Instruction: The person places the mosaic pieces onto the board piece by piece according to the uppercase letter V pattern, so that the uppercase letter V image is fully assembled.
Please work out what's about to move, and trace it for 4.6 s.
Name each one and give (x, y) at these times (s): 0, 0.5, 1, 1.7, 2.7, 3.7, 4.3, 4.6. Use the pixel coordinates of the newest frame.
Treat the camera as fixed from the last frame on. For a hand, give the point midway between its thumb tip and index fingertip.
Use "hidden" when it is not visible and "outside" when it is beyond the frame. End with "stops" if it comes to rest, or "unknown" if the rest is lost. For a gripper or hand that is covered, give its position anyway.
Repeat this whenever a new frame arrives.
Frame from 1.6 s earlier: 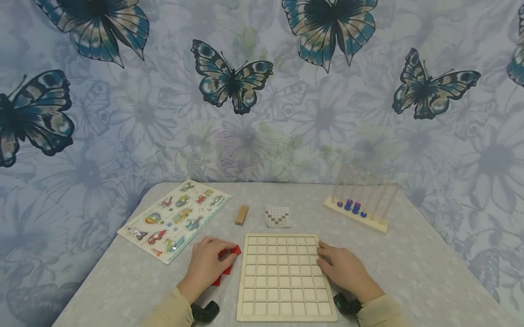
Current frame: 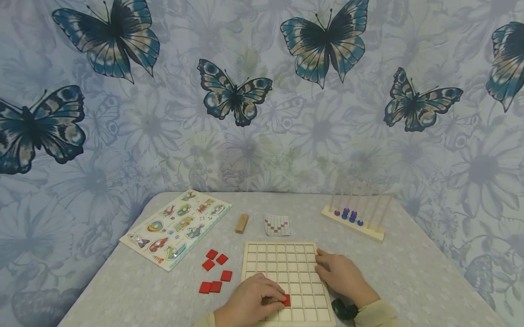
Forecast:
red square mosaic tile: (226, 275) (226, 275) (226, 275) (226, 274) (231, 276) (271, 285) stops
left hand: (280, 303) (273, 292) (222, 271) (222, 278) (229, 274) (268, 280) (269, 284) (269, 285)

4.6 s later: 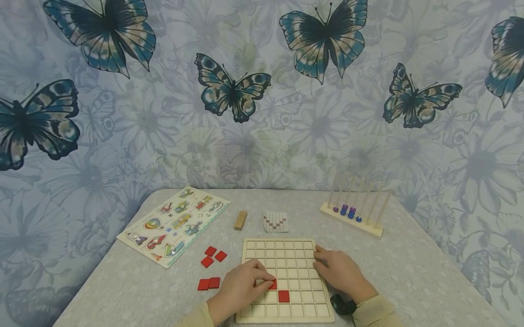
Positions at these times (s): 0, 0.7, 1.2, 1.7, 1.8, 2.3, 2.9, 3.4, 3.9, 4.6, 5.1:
red square mosaic tile: (220, 256) (220, 256) (220, 256) (221, 256) (221, 256) (221, 256) (224, 256) (244, 261) (261, 269) stops
left hand: (268, 282) (229, 246) (216, 251) (215, 254) (215, 254) (216, 255) (218, 255) (237, 257) (256, 264) (255, 269) (253, 265)

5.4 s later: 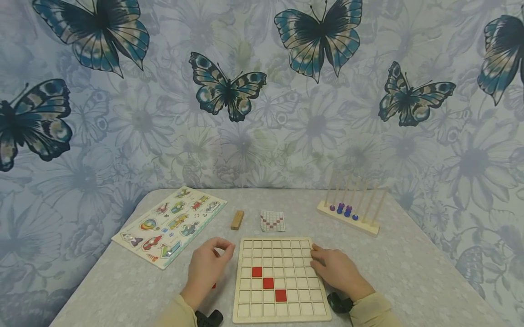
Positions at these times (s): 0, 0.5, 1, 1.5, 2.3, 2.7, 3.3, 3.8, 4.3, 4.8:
red square mosaic tile: (207, 251) (207, 251) (207, 251) (207, 251) (211, 250) (215, 249) (246, 259) stops
left hand: (227, 247) (195, 237) (199, 247) (201, 252) (203, 252) (208, 250) (239, 256) (241, 259) (239, 257) (207, 248)

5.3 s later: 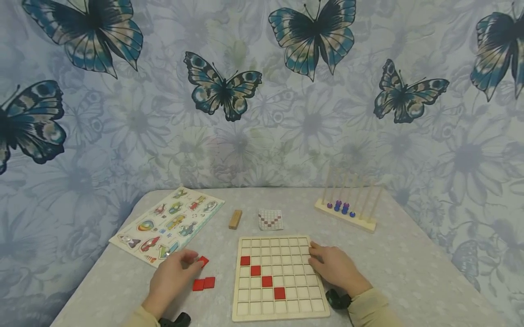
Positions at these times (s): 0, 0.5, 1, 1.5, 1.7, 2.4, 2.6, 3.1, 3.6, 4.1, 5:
red square mosaic tile: (202, 262) (204, 262) (205, 262) (206, 263) (207, 264) (248, 266) (269, 264) (288, 276) (290, 281) stops
left hand: (195, 260) (196, 264) (196, 263) (197, 262) (197, 262) (240, 262) (261, 260) (281, 273) (283, 279) (280, 272) (193, 276)

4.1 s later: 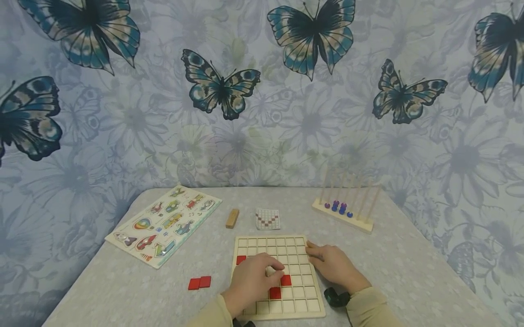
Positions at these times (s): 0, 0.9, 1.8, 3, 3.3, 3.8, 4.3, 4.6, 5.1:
red square mosaic tile: (194, 283) (194, 283) (191, 278) (213, 267) (251, 262) (291, 262) (294, 268) stops
left hand: (276, 272) (189, 275) (186, 278) (208, 261) (246, 258) (284, 259) (289, 264) stops

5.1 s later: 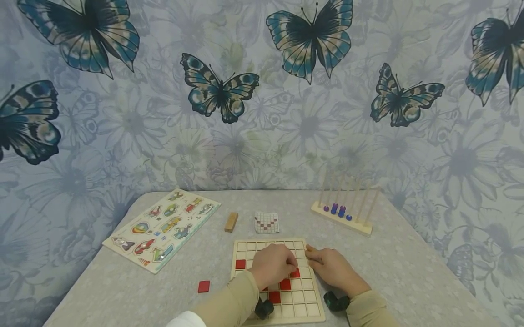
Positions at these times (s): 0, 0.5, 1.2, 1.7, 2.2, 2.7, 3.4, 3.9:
red square mosaic tile: (204, 286) (204, 286) (203, 287) (204, 288) (202, 287) (203, 286) (257, 254) (297, 256)
left hand: (289, 268) (229, 256) (195, 283) (198, 289) (196, 287) (197, 283) (248, 250) (286, 252)

